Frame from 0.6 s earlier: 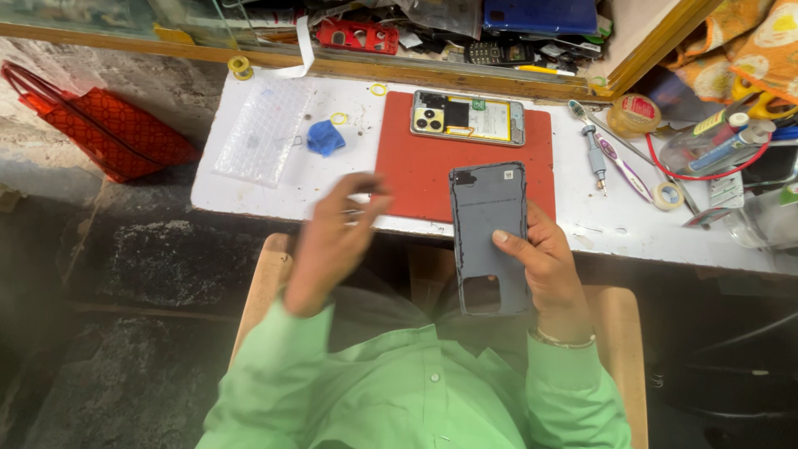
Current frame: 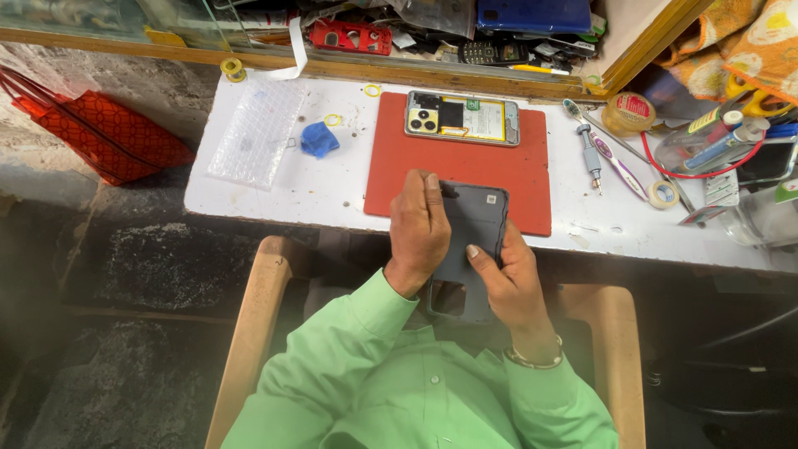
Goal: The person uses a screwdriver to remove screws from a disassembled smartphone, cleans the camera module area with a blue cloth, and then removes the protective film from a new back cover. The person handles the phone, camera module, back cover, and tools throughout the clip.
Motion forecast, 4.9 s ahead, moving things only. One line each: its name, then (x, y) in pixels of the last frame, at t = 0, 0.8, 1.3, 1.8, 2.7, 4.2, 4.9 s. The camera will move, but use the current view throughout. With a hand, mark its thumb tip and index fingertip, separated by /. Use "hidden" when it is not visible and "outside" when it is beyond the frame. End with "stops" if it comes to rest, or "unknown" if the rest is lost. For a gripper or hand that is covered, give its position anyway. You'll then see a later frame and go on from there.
dark gray phone back cover: (469, 249) (475, 250) (473, 252) (472, 247) (466, 265) (543, 154) (498, 165)
left hand: (433, 175)/(437, 187) (447, 190)/(445, 204) (440, 195)/(435, 200) (451, 218)/(436, 222) (468, 208)/(456, 209) (452, 173)/(452, 168) (459, 181)/(447, 181)
right hand: (472, 248)/(471, 218) (480, 249)/(479, 229) (478, 252)/(480, 227) (480, 259)/(484, 215) (468, 267)/(460, 240) (499, 175)/(495, 175) (473, 187)/(476, 178)

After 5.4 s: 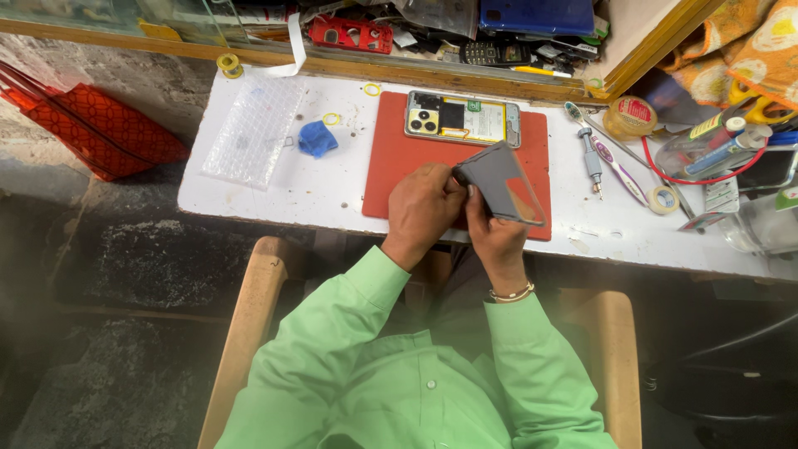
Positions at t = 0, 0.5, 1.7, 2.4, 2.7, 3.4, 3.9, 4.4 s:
dark gray phone back cover: (496, 181) (544, 158) (500, 191) (513, 177) (540, 167) (555, 173) (528, 190) (511, 200)
left hand: (458, 182)/(446, 187) (460, 191)/(455, 194) (453, 184)/(441, 189) (464, 195)/(456, 194) (472, 208)/(463, 206) (470, 166)/(467, 168) (450, 171)/(443, 176) (459, 184)/(449, 189)
right hand: (470, 187)/(478, 180) (485, 181)/(483, 175) (470, 194)/(470, 176) (480, 189)/(480, 177) (491, 180)/(482, 164) (502, 188)/(499, 171) (475, 193)/(474, 185) (478, 192)/(478, 185)

